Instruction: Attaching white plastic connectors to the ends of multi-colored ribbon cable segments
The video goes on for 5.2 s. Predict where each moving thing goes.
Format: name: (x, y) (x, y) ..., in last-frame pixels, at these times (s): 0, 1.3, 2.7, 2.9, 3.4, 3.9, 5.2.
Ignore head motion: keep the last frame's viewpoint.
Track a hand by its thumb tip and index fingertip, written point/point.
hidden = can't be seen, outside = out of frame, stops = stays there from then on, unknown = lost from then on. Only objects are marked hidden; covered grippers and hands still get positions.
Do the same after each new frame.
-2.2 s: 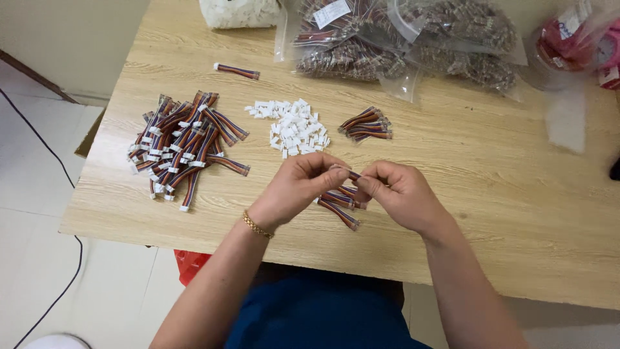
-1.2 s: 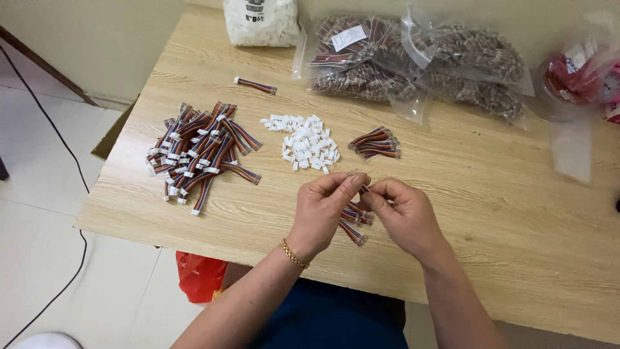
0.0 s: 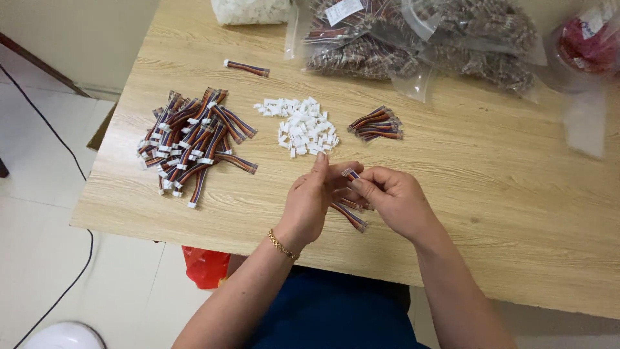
multi-colored ribbon cable segment: (358, 180) (339, 171) (357, 184) (346, 197) (338, 204) stops
small white plastic connector: hidden hidden (321, 160) (322, 176) (322, 194) stops
left hand: (320, 152)/(361, 165) (323, 174)/(326, 151) (323, 167)/(322, 155) (318, 180)/(321, 168) (316, 196)/(325, 182) (313, 194)/(323, 181) (321, 196)/(325, 183)
right hand: (353, 180)/(352, 189) (334, 174)/(332, 181) (352, 185)/(349, 191) (341, 196)/(341, 205) (333, 207)/(331, 219) (331, 205)/(329, 217) (335, 202)/(339, 216)

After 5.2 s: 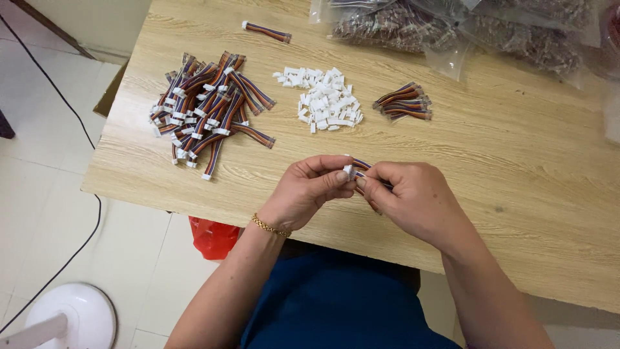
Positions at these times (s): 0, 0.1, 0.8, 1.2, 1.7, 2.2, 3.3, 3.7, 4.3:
multi-colored ribbon cable segment: (369, 179) (369, 179) (371, 178) (374, 179) (373, 177) (372, 176) (379, 168) stops
left hand: (346, 175)/(351, 161) (344, 171)/(351, 161) (344, 173)/(352, 162) (347, 175)/(354, 162) (347, 172)/(353, 160) (346, 169)/(353, 159) (352, 163)/(357, 152) stops
right hand: (364, 181)/(368, 197) (366, 181)/(366, 195) (366, 180)/(364, 194) (370, 182)/(371, 197) (373, 181)/(373, 197) (373, 177)/(371, 192) (375, 168)/(370, 174) stops

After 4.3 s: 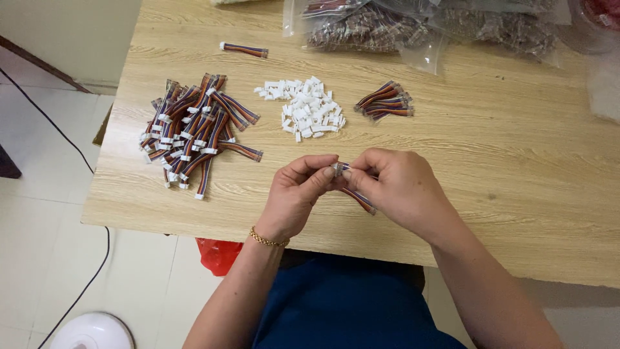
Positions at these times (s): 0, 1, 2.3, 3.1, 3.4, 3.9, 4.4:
left hand: (332, 169)/(335, 158) (332, 171)/(336, 160) (337, 171)/(341, 160) (340, 171)/(343, 158) (342, 174)/(344, 161) (340, 172)/(343, 161) (346, 176)/(348, 166)
right hand: (353, 175)/(351, 176) (353, 171)/(353, 180) (355, 177)/(355, 184) (355, 176)/(359, 185) (353, 172)/(360, 180) (354, 176)/(359, 191) (359, 178)/(363, 191)

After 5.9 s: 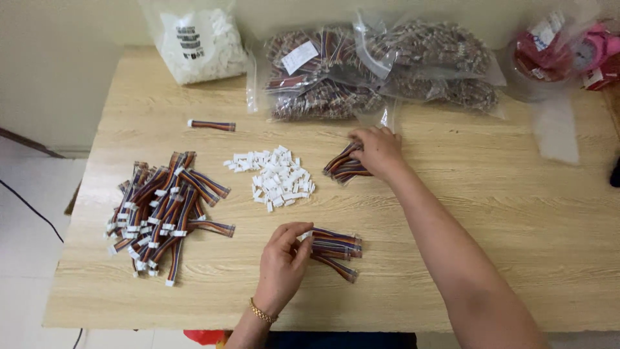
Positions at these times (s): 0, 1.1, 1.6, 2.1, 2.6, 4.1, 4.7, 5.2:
multi-colored ribbon cable segment: (347, 153) (345, 239) (344, 261) (349, 261) (350, 289) (352, 269) (346, 270) (338, 262)
left hand: (309, 239)/(313, 225) (345, 252)/(352, 241) (349, 270)/(354, 267) (328, 278)/(334, 286) (332, 295)/(334, 298) (315, 267)/(335, 246) (310, 270)/(327, 248) (314, 257)/(323, 241)
right hand: (350, 154)/(349, 136) (353, 251)/(344, 253) (352, 254)/(351, 249) (377, 237)/(374, 237) (370, 292)/(367, 298) (337, 264)/(341, 273) (329, 257)/(332, 268) (328, 258)/(327, 265)

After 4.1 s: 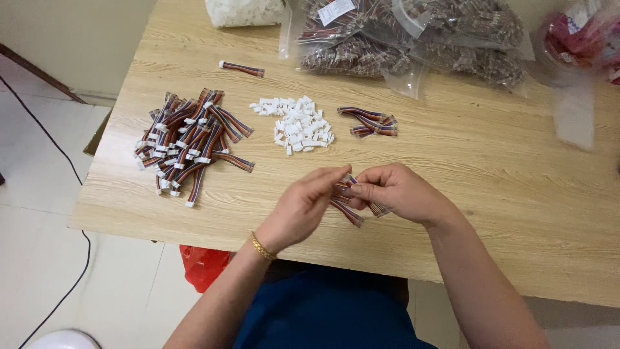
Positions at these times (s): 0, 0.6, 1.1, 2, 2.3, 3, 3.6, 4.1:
multi-colored ribbon cable segment: (364, 194) (359, 195) (352, 190) (347, 190) (344, 192) (351, 176) (351, 180) (352, 198)
left hand: (331, 188)/(352, 170) (326, 190)/(345, 169) (330, 181)/(340, 171) (334, 174)/(339, 176) (332, 179)/(335, 182) (307, 157)/(309, 152) (309, 162)/(309, 150) (323, 184)/(321, 172)
right hand: (351, 189)/(353, 200) (344, 183)/(345, 195) (343, 187)/(340, 193) (340, 190)/(336, 192) (338, 193)/(335, 199) (341, 172)/(339, 180) (343, 177)/(341, 184) (341, 189)/(342, 204)

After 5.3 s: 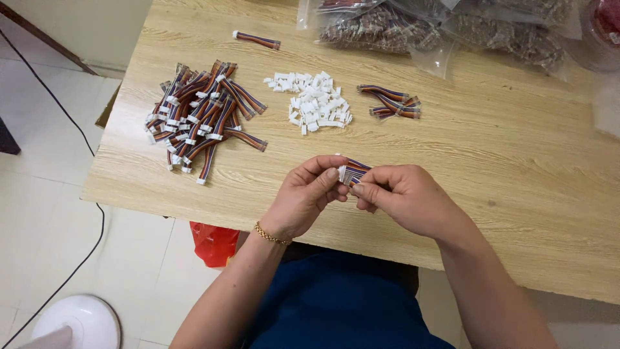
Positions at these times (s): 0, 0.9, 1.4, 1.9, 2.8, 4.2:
right hand: (357, 187)/(355, 198) (361, 185)/(359, 199) (362, 185)/(361, 200) (364, 186)/(365, 199) (362, 186)/(372, 199) (361, 184)/(363, 193)

